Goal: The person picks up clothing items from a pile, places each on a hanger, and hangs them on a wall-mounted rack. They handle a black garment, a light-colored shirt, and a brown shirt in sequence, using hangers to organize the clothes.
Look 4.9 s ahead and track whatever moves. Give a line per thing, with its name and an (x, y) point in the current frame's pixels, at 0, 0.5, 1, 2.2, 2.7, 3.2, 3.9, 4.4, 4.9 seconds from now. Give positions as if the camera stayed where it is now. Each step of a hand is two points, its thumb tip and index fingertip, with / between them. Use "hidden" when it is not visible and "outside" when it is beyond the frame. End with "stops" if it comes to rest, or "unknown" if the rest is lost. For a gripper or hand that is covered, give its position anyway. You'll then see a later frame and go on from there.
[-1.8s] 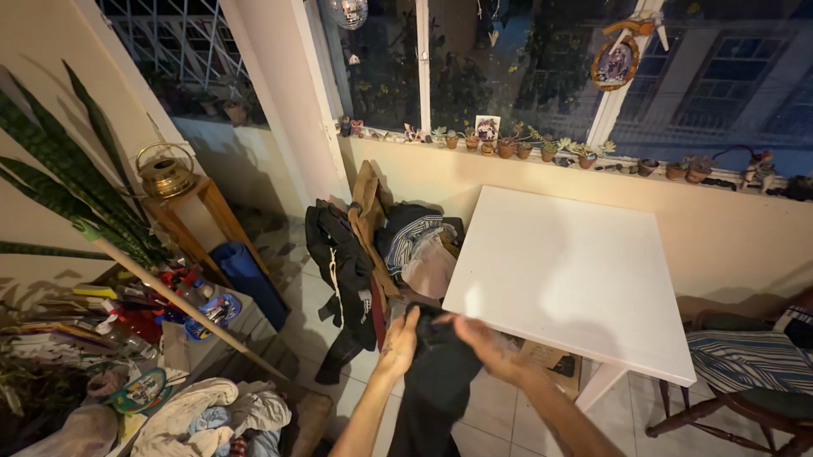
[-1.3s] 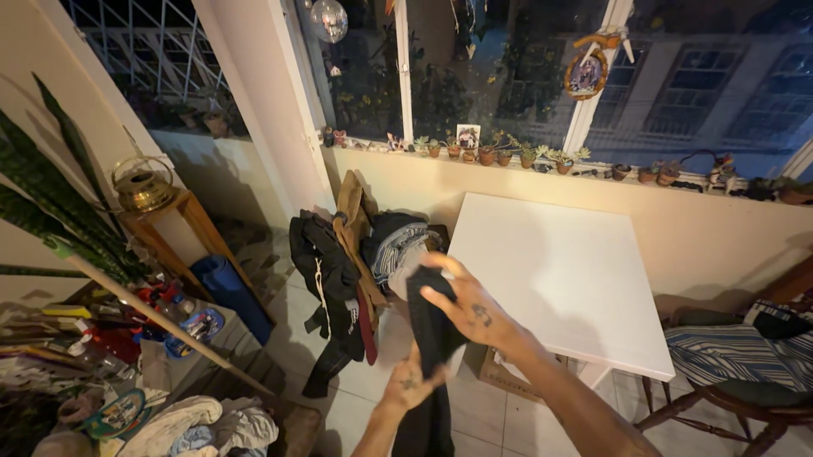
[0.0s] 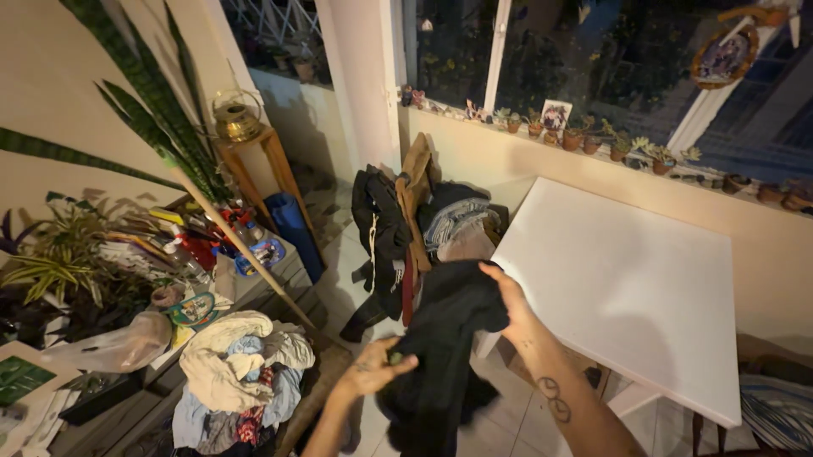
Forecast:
black garment with yellow tag: (442, 349) (426, 382) (408, 379) (437, 360) (413, 369) (407, 378) (432, 374) (429, 387) (437, 392)
left hand: (413, 363)/(410, 355) (435, 317)/(427, 329) (412, 324)/(422, 309) (374, 345)/(376, 333) (397, 287)/(404, 297) (405, 296)/(408, 302) (418, 293)/(406, 317) (426, 297)/(416, 317) (459, 315)/(449, 324)
right hand: (484, 268)/(471, 274) (491, 305)/(480, 318) (471, 408)/(477, 410) (526, 296)/(521, 281) (437, 382)/(451, 368) (436, 374)/(440, 362) (450, 374)/(443, 353) (422, 350)/(447, 350) (488, 375)/(477, 365)

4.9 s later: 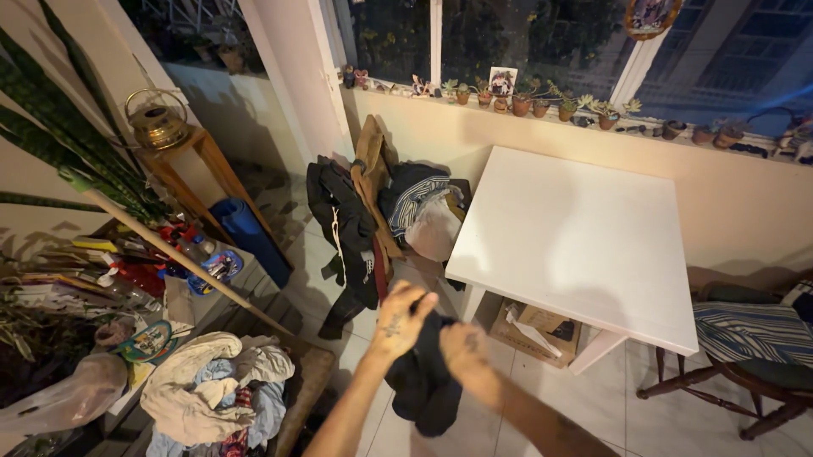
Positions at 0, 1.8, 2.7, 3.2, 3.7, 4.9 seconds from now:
black garment with yellow tag: (426, 374) (412, 361) (418, 364) (437, 327) (411, 340) (437, 377)
left hand: (438, 296)/(429, 306) (394, 272)/(395, 285) (401, 286)/(399, 297) (418, 276)/(416, 253) (335, 272)/(331, 278) (370, 361)/(351, 348)
right hand: (473, 347)/(461, 340) (425, 375)/(425, 360) (466, 327)/(463, 327) (379, 385)/(385, 355) (475, 323)/(465, 307) (494, 327)/(501, 329)

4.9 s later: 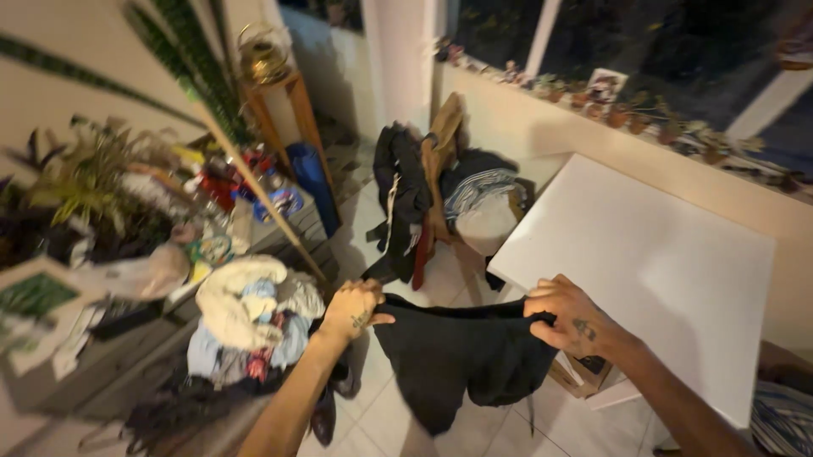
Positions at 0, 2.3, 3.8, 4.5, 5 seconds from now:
black garment with yellow tag: (457, 355) outside (423, 336) (410, 299) (430, 294)
black plastic hanger: hidden (52, 388) (541, 285) (501, 188) (434, 224)
left hand: (395, 323)/(379, 307) outside (414, 260)/(420, 266) (460, 217)/(445, 219) (399, 236)/(378, 245)
right hand: (529, 323)/(535, 327) (91, 370)/(87, 363) (555, 293)/(555, 317) (455, 308)/(447, 289) (510, 259)/(516, 242)

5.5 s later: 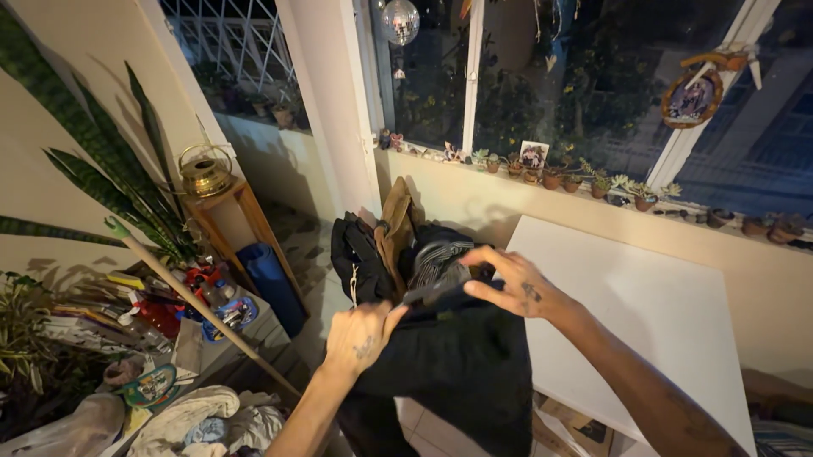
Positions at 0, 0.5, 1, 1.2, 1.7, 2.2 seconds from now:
black garment with yellow tag: (451, 368) (440, 361) (445, 346) (453, 342) (420, 349) (374, 304)
black plastic hanger: (438, 292) (445, 288) (466, 249) (460, 241) (402, 283) (373, 232)
left hand: (402, 311)/(380, 324) (367, 274)/(353, 273) (346, 308)/(338, 303) (355, 286)/(344, 259) (399, 307)/(366, 283) (359, 254)/(344, 242)
right hand: (469, 288)/(467, 269) (459, 291)/(469, 292) (481, 241)/(482, 247) (478, 240)/(478, 249) (418, 283)/(423, 291) (384, 231)/(382, 240)

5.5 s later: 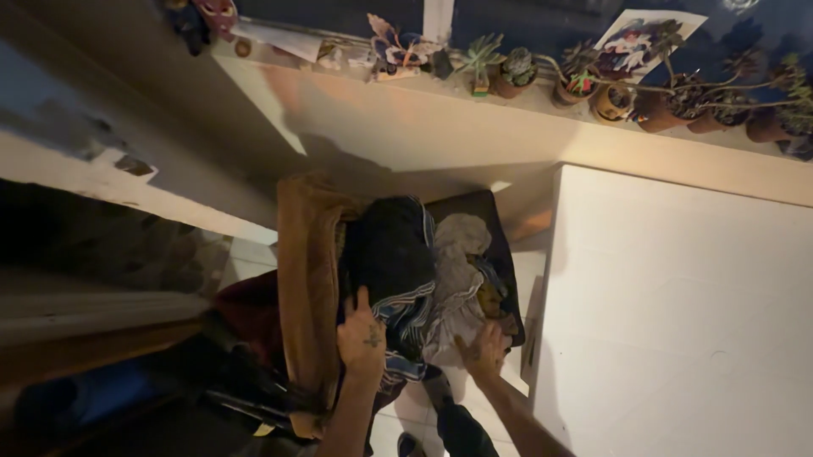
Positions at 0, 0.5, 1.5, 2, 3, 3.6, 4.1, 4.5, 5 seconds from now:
light grey shirt: (455, 286) (451, 275) (451, 282) (440, 325) outside outside outside outside outside
left hand: (375, 322)/(364, 293) (365, 324)/(363, 281) (436, 349)/(436, 355) (400, 374)/(420, 335) outside unknown
right hand: (455, 336)/(486, 323) (439, 320)/(431, 307) (472, 324)/(495, 298) (499, 320)/(490, 295) unknown

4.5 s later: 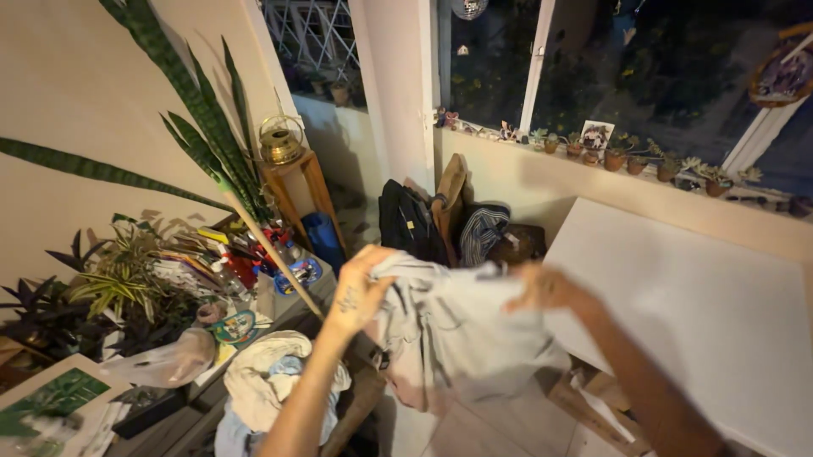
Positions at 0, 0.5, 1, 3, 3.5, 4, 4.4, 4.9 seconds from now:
light grey shirt: (457, 330) (380, 383) (429, 390) (402, 352) (393, 340) (484, 323) (524, 350) (528, 328)
left hand: (403, 274)/(403, 258) (391, 299)/(381, 262) (383, 344)/(389, 340) (406, 284)/(403, 287) (326, 299)/(326, 306) (465, 341)/(455, 304) (504, 312)/(491, 271) (445, 326)/(449, 303)
right hand: (498, 323)/(503, 289) (430, 329)/(421, 324) (472, 303)/(471, 303) (449, 337)/(460, 327) (460, 277)/(462, 267) (473, 264)/(462, 265) (529, 260)/(532, 251) (588, 236)/(608, 224)

